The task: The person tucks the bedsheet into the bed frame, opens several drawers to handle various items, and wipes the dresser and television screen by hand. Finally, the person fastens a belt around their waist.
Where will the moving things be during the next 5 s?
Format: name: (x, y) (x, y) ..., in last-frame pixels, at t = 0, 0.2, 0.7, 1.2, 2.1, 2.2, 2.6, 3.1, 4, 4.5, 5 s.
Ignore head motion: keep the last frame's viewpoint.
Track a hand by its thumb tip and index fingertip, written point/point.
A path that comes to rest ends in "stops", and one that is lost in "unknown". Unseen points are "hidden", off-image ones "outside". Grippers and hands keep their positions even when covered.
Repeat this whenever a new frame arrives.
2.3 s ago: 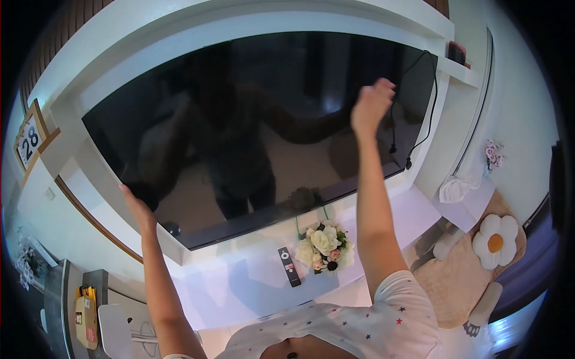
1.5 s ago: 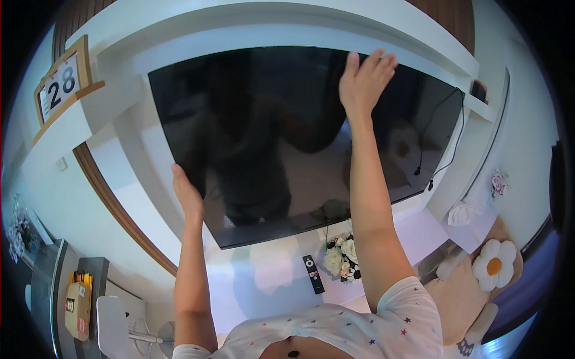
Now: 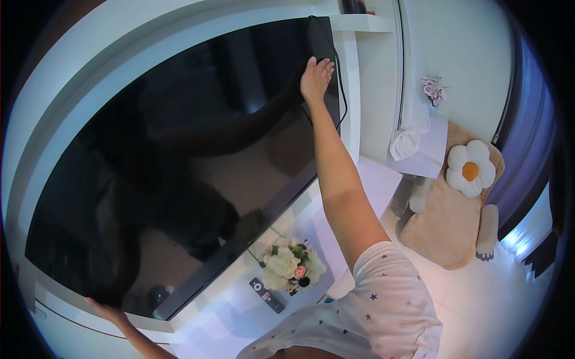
left hand: (85, 298)/(88, 288) (85, 299)/(89, 291) (86, 299)/(86, 292) (87, 296)/(87, 287) (86, 297)/(87, 286) (86, 296)/(87, 285) (119, 311)/(106, 293) (266, 219)/(290, 190) (342, 271)/(342, 248) (141, 328)/(133, 322) (149, 323)/(149, 313)
right hand: (309, 59)/(327, 59) (252, 58)/(273, 32) (326, 109)/(335, 108) (199, 176)/(212, 133) (299, 192)/(258, 179) (296, 192)/(255, 181) (300, 199)/(258, 195) (361, 220)/(312, 213) (368, 219)/(376, 207) (271, 190)/(290, 166) (190, 303)/(175, 295)

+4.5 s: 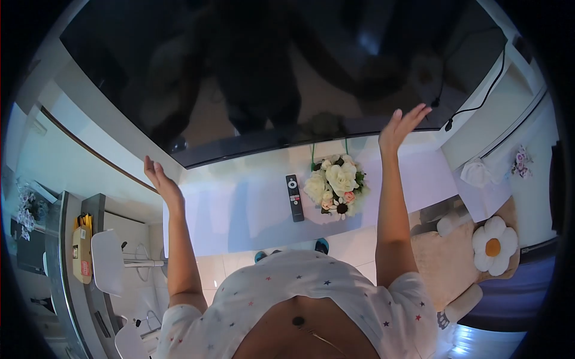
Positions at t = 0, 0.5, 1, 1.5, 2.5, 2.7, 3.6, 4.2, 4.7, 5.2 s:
left hand: (155, 163)/(148, 155) (166, 162)/(171, 152) (168, 161)/(171, 152) (165, 162)/(171, 153) (153, 171)/(168, 157) (145, 183)/(154, 169) (352, 224)/(372, 184) (435, 324)/(430, 322) (473, 321)/(468, 323) outside
right hand: (398, 108)/(423, 104) (229, 161)/(220, 144) (358, 115)/(380, 118) (234, 96)/(222, 71) (197, 182)/(187, 170) (192, 187)/(189, 177) (358, 251)/(360, 244) outside outside/(417, 357) outside

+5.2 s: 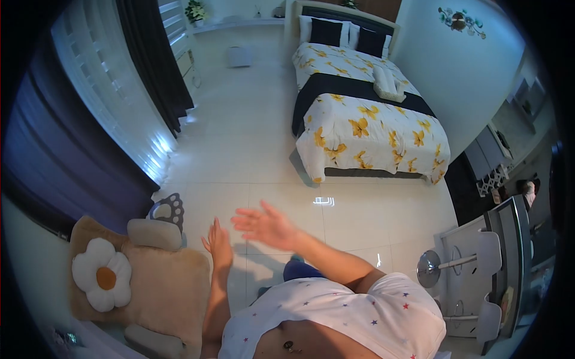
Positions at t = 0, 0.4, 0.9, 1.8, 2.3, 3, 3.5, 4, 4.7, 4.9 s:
left hand: (226, 231)/(219, 222) (261, 164)/(280, 167) (234, 151)/(242, 155) (243, 155)/(246, 154) (254, 202)/(254, 206) (256, 202)/(254, 206) (249, 206)/(248, 212) (262, 198)/(261, 203) (230, 201)/(230, 207) (227, 198)/(226, 202)
right hand: (263, 200)/(238, 214) (257, 182)/(256, 166) (308, 189)/(313, 189) (324, 203)/(330, 207) (292, 305)/(292, 305) (324, 253)/(323, 249) (324, 211)/(318, 209) (314, 209)/(311, 208) (260, 190)/(258, 188) (247, 189)/(249, 188)

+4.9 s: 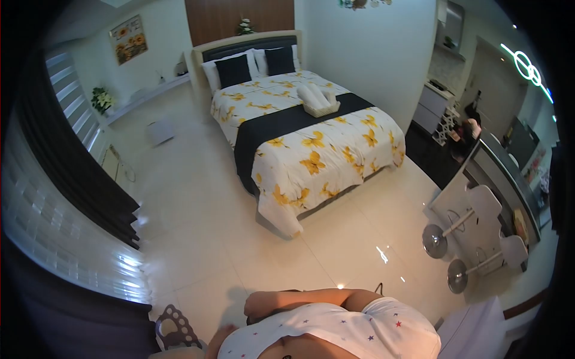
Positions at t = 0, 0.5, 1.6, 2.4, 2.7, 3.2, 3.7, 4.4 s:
left hand: (234, 322)/(235, 324) (286, 295)/(286, 295) (360, 260)/(358, 263) (402, 211)/(392, 216) (430, 222)/(424, 226) (440, 202)/(432, 204) (444, 198)/(440, 200) (454, 190)/(451, 193)
right hand: (254, 317)/(254, 314) (320, 301)/(323, 308) (363, 252)/(362, 253) (415, 232)/(414, 237) (425, 217)/(423, 219) (457, 233)/(456, 240) (452, 206)/(451, 205) (457, 197)/(457, 201)

